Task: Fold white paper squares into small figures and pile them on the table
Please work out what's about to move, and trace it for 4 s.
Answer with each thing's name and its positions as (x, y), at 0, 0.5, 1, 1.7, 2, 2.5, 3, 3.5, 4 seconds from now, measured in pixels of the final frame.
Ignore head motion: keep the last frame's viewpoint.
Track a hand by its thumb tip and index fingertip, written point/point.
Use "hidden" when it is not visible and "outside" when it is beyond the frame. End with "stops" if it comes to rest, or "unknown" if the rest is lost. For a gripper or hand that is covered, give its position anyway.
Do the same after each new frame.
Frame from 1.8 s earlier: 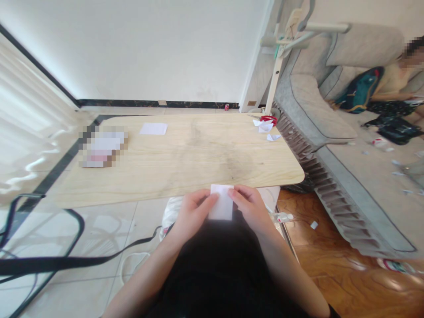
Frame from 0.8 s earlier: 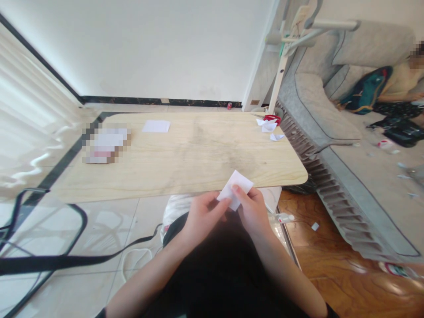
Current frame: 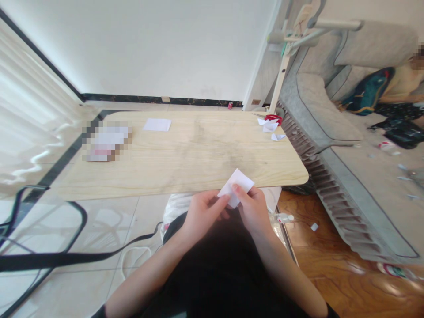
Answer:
folded white paper: (236, 187) (236, 188) (229, 184) (228, 186) (228, 186) (228, 185) (226, 183) (234, 191) (239, 187)
left hand: (230, 195)/(232, 205) (229, 195)/(232, 206) (222, 190)/(226, 202) (220, 193)/(224, 207) (220, 192)/(224, 204) (218, 190)/(218, 207) (217, 188)/(215, 208) (224, 195)/(221, 212) (228, 199)/(228, 210)
right hand: (233, 185)/(230, 189) (232, 186)/(230, 190) (227, 194)/(223, 195) (238, 190)/(236, 185) (226, 197)/(225, 199) (224, 196)/(222, 201) (224, 200)/(229, 208) (227, 197)/(225, 202) (232, 190)/(231, 197)

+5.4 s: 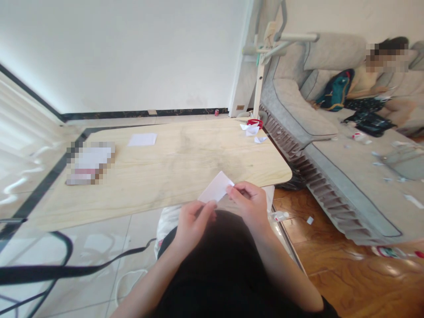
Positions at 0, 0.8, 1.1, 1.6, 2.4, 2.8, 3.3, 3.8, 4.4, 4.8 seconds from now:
folded white paper: (217, 189) (211, 191) (213, 192) (213, 194) (208, 187) (209, 203) (221, 197) (218, 209) (216, 215) (210, 194)
left hand: (214, 202)/(216, 219) (212, 203)/(215, 219) (206, 203)/(207, 222) (202, 203)/(202, 220) (195, 194)/(195, 212) (198, 192)/(200, 198) (212, 207)/(216, 205) (208, 210)/(218, 205) (208, 208)/(213, 211) (194, 194)/(201, 195)
right hand: (228, 186)/(230, 194) (220, 197)/(224, 209) (224, 194)/(234, 209) (224, 200)/(233, 216) (233, 184)/(228, 186) (216, 204)/(219, 208) (230, 193)/(232, 188) (226, 203)/(224, 202) (219, 206)/(220, 205) (219, 202)/(218, 196)

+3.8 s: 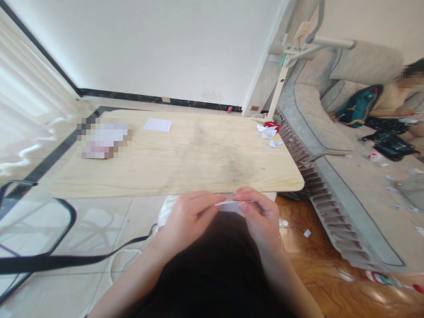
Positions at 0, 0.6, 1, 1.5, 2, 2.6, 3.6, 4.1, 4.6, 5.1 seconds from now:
folded white paper: (230, 207) (227, 212) (222, 190) (227, 202) (225, 205) (223, 210) (217, 213) (214, 189) (222, 205) (220, 200)
left hand: (219, 206)/(229, 202) (220, 204)/(225, 207) (206, 188)/(212, 189) (218, 198)/(220, 200) (215, 198)/(219, 200) (215, 199)/(216, 210) (209, 195)/(207, 205) (213, 195)/(218, 190) (219, 199)/(222, 205) (220, 197)/(220, 205)
right hand: (239, 202)/(238, 200) (231, 204)/(231, 202) (231, 199)/(230, 193) (230, 202)/(228, 201) (231, 204)/(228, 202) (232, 203)/(229, 204) (227, 202)/(227, 208) (222, 207)/(215, 200) (229, 196)/(229, 201) (231, 196)/(229, 199)

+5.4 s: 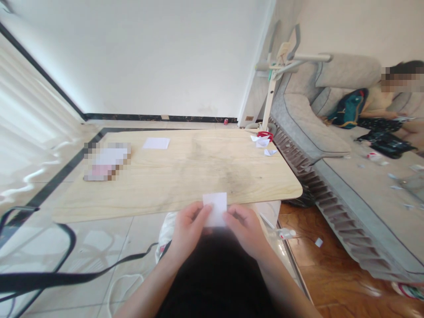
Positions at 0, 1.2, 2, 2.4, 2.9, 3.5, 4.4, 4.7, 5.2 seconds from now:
folded white paper: (215, 209) (212, 214) (214, 216) (220, 213) (222, 214) (221, 214) (219, 209) stops
left hand: (214, 205)/(214, 216) (208, 208)/(207, 221) (212, 209)/(212, 221) (210, 215)/(207, 201) (217, 224)/(222, 217) (217, 228)/(220, 219) (213, 221)/(219, 222) (212, 217)/(215, 231) (209, 215)/(215, 220)
right hand: (224, 213)/(228, 226) (231, 221)/(224, 213) (224, 225)/(214, 222) (228, 221)/(219, 218) (229, 220)/(223, 217) (228, 225)/(226, 216) (228, 220)/(228, 218) stops

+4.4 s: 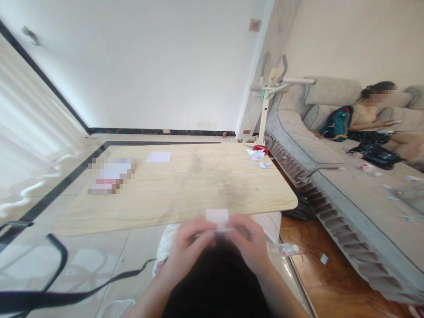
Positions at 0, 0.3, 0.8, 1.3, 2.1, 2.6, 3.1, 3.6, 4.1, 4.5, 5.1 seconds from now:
folded white paper: (217, 220) (216, 219) (216, 217) (216, 217) (216, 218) (217, 216) (216, 216) (214, 223) (218, 221) (218, 224) (218, 231)
left hand: (212, 232)/(218, 233) (211, 227)/(214, 242) (208, 226)/(214, 231) (208, 225)/(212, 232) (209, 223)/(214, 232) (209, 222)/(215, 232) (209, 219)/(213, 229) (214, 222)/(211, 207) (214, 222)/(215, 215) (215, 223)/(218, 218) (216, 224)/(219, 227)
right hand: (227, 230)/(226, 228) (227, 228)/(225, 228) (227, 230)/(227, 227) (230, 226)/(228, 223) (230, 225)/(226, 225) (229, 222)/(226, 221) (229, 220)/(227, 220) (226, 224)/(225, 226) (222, 223)/(221, 220) (222, 225)/(219, 222) (221, 226)/(216, 224)

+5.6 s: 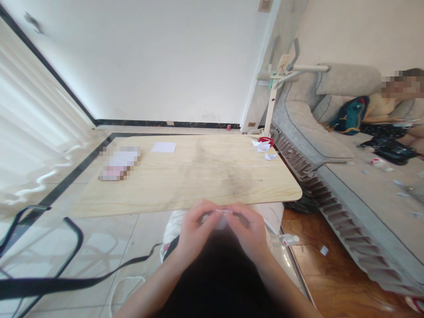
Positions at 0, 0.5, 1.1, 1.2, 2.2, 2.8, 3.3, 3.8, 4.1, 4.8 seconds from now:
left hand: (220, 211)/(223, 214) (220, 213)/(224, 215) (220, 214)/(224, 217) (220, 214)/(224, 217) (220, 213)/(224, 217) (219, 212)/(222, 217) (218, 209)/(221, 216) (217, 209)/(219, 215) (211, 205)/(214, 211) (215, 212)/(219, 216)
right hand: (226, 213)/(221, 211) (226, 214)/(220, 213) (226, 215)/(222, 218) (226, 215)/(223, 218) (226, 216)/(224, 220) (226, 214)/(227, 215) (225, 213)/(227, 214) (226, 212)/(228, 216) (234, 208)/(236, 211) (227, 216)/(228, 217)

